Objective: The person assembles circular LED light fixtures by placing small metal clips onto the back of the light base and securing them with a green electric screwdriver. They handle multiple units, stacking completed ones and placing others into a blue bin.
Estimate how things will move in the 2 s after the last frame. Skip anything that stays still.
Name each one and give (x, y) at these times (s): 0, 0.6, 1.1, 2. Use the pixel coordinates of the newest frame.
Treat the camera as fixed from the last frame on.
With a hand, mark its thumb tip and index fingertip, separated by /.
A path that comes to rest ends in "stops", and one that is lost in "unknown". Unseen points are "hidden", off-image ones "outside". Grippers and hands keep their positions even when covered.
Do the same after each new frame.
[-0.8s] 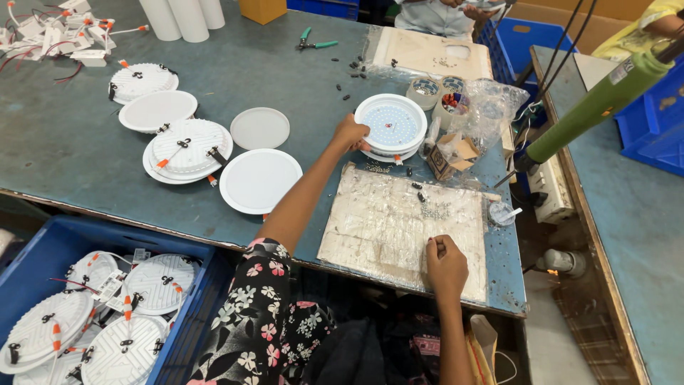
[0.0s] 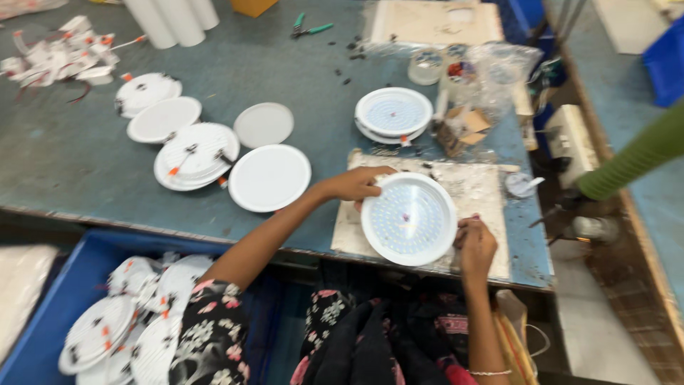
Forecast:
translucent round diffuser cover: (264, 124) (270, 122) (327, 106) (377, 169)
yellow bag: (515, 337) (515, 337) (515, 337) outside
left hand: (376, 192)/(396, 172) (291, 137)/(278, 126) (315, 99)/(311, 98) (354, 191)/(357, 178)
right hand: (476, 220)/(458, 227) (475, 215)/(455, 225) (478, 215)/(458, 226) (514, 353)/(546, 345)

